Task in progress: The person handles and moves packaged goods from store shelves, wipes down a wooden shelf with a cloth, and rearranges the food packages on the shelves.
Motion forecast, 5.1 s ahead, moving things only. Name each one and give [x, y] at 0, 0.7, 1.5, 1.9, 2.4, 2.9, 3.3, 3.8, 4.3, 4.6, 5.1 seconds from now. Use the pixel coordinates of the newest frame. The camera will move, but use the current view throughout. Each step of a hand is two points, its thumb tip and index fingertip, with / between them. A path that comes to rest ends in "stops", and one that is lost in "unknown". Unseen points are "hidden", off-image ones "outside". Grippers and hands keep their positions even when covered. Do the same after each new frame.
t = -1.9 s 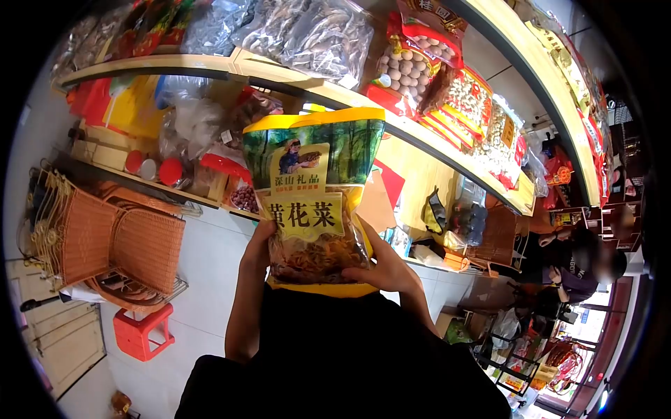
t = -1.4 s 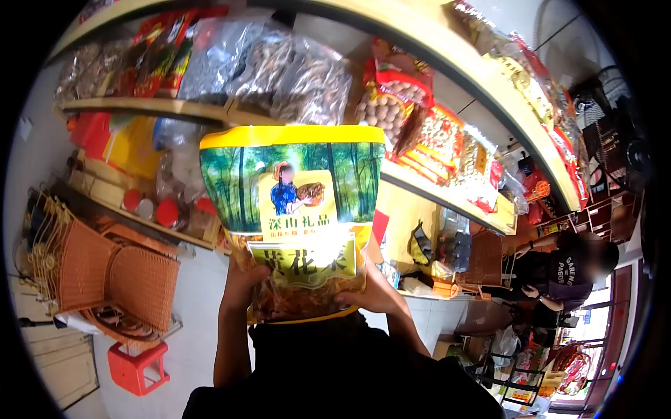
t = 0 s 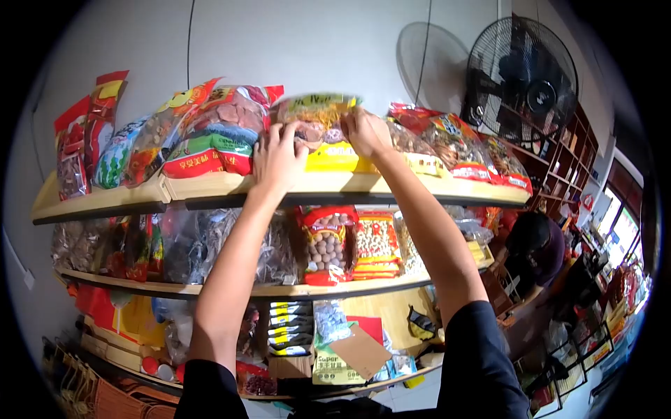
yellow and green bag of dried daylily: [320, 128] [315, 133] [317, 135] [319, 136] [312, 137] [312, 137] [313, 140] [314, 141] [314, 139] [319, 119] [342, 187]
left hand: [301, 145]/[296, 123] [304, 148]/[294, 126] [287, 156]/[293, 139] [285, 154]/[291, 143] [281, 156]/[288, 146] [281, 155]/[288, 145] [280, 156]/[288, 146] [279, 155]/[288, 146] [280, 157]/[286, 144] [283, 153]/[275, 125] [296, 269]/[282, 187]
right hand: [348, 115]/[356, 117] [348, 120]/[345, 119] [342, 120]/[345, 119] [343, 122]/[344, 120] [342, 123]/[344, 122] [342, 124]/[344, 122] [340, 123]/[342, 121] [340, 121]/[345, 120] [343, 120]/[345, 119] [353, 101]/[356, 98] [423, 196]/[421, 191]

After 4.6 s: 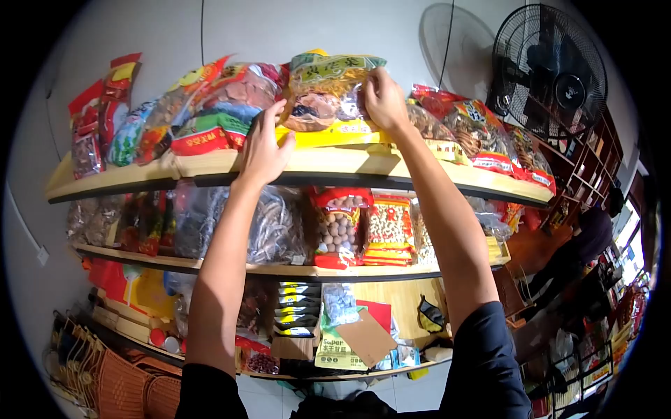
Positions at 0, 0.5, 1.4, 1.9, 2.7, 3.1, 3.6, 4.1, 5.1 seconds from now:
yellow and green bag of dried daylily: [330, 96] [341, 168] [364, 358] [411, 379] [447, 370] [428, 360] [405, 330] [379, 311] [387, 314]
left hand: [291, 131]/[283, 102] [285, 254]/[283, 166] [336, 385]/[325, 357] [386, 397]/[379, 389] [429, 387]/[423, 384] [404, 369]/[395, 369] [390, 329]/[381, 327] [369, 322]/[359, 315] [368, 345]/[367, 342]
right hand: [368, 79]/[371, 76] [433, 184]/[430, 178] [391, 364]/[373, 362] [424, 382]/[411, 375] [451, 370]/[439, 368] [433, 357]/[426, 356] [419, 343]/[416, 333] [390, 334]/[396, 309] [392, 332]/[391, 331]

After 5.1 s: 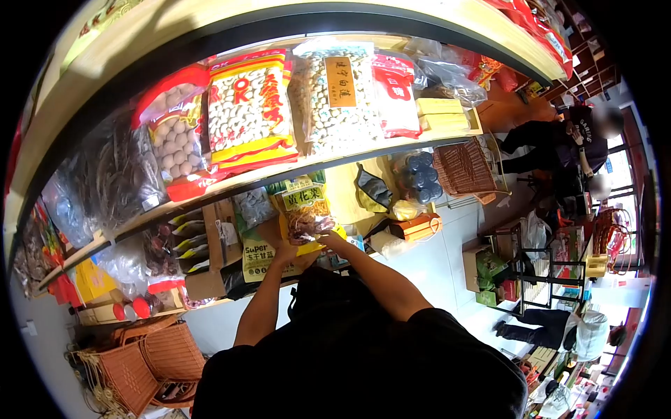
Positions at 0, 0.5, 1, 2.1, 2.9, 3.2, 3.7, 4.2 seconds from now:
clear and maroon bag of Agaricus blazei mushrooms: outside outside outside hidden hidden hidden hidden [86, 99]
left hand: [296, 245]/[295, 239] [284, 253]/[270, 240] outside unknown
right hand: [314, 236]/[316, 229] [364, 220]/[360, 219] [330, 203]/[325, 196] unknown

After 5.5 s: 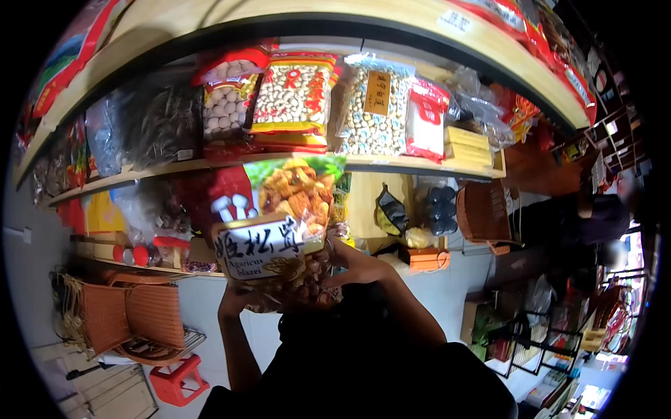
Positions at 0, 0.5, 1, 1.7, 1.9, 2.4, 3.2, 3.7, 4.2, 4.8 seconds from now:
clear and maroon bag of Agaricus blazei mushrooms: [281, 233] [289, 239] [322, 222] [324, 202] [321, 201] [319, 205] stops
red bag of dried antler mushrooms: [503, 16] [503, 16] [503, 16] [503, 16] [503, 16] [503, 16] [503, 16] [503, 16] outside outside
left hand: [259, 295]/[256, 269] [275, 274]/[272, 257] [310, 240]/[305, 229] [315, 206]/[309, 200] [311, 202]/[301, 194] [304, 216]/[294, 207] [280, 193]/[281, 184] outside outside outside
right hand: [326, 285]/[312, 236] [319, 269]/[310, 254] [343, 244]/[340, 243] [347, 215]/[350, 208] [340, 213]/[342, 204] [347, 251]/[357, 240] [471, 151]/[468, 148] outside outside outside

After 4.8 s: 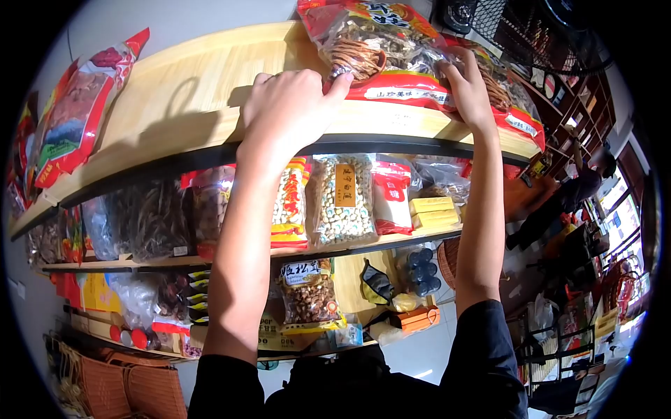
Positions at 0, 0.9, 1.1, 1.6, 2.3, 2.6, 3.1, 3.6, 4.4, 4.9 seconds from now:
red bag of dried antler mushrooms: [383, 52] [387, 54] [386, 52] [387, 50] [327, 9] [245, 68] [263, 234] [306, 327] [349, 342] [365, 333]
left hand: [351, 80]/[311, 102] [357, 97]/[318, 101] [355, 96]/[319, 98] [357, 77]/[318, 62] [238, 30]/[257, 32] [142, 181]/[195, 143] [261, 314]/[254, 273] [296, 372]/[284, 349] [348, 378]/[336, 365] [360, 367]/[343, 355]
right hand: [444, 61]/[450, 50] [444, 62]/[449, 51] [443, 62]/[450, 52] [441, 58]/[444, 47] [439, 15]/[431, 7] [428, 100]/[405, 90] [361, 312]/[366, 218] [337, 347]/[330, 316] [384, 315]/[375, 316] [394, 327]/[383, 326]

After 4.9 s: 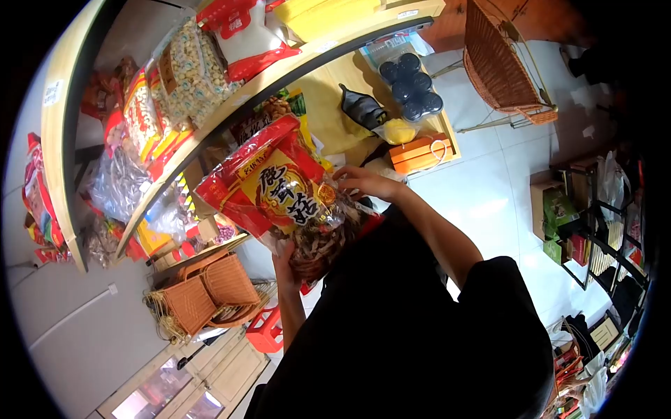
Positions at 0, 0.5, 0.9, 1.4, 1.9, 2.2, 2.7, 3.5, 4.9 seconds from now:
red bag of dried antler mushrooms: [291, 199] [294, 193] [292, 195] [296, 199] [297, 180] [308, 151] [326, 114] [325, 106] [325, 106]
yellow and dark gray cloth: [363, 110] [363, 110] [361, 109] [362, 114] [377, 129] [395, 193] [468, 197] [438, 189] [486, 200]
left hand: [293, 242]/[284, 226] [297, 236]/[285, 222] [300, 239]/[285, 225] [305, 239]/[290, 224] [302, 223]/[289, 208] [306, 185]/[295, 172] [318, 130]/[305, 121] [328, 145]/[326, 135] [394, 208]/[394, 193]
right hand: [341, 183]/[334, 180] [332, 192]/[333, 182] [343, 143]/[348, 126] [348, 150]/[351, 142] [425, 111]/[418, 105] [421, 168]/[397, 167] [488, 194]/[483, 186] [448, 185]/[442, 183] [512, 199]/[498, 185]

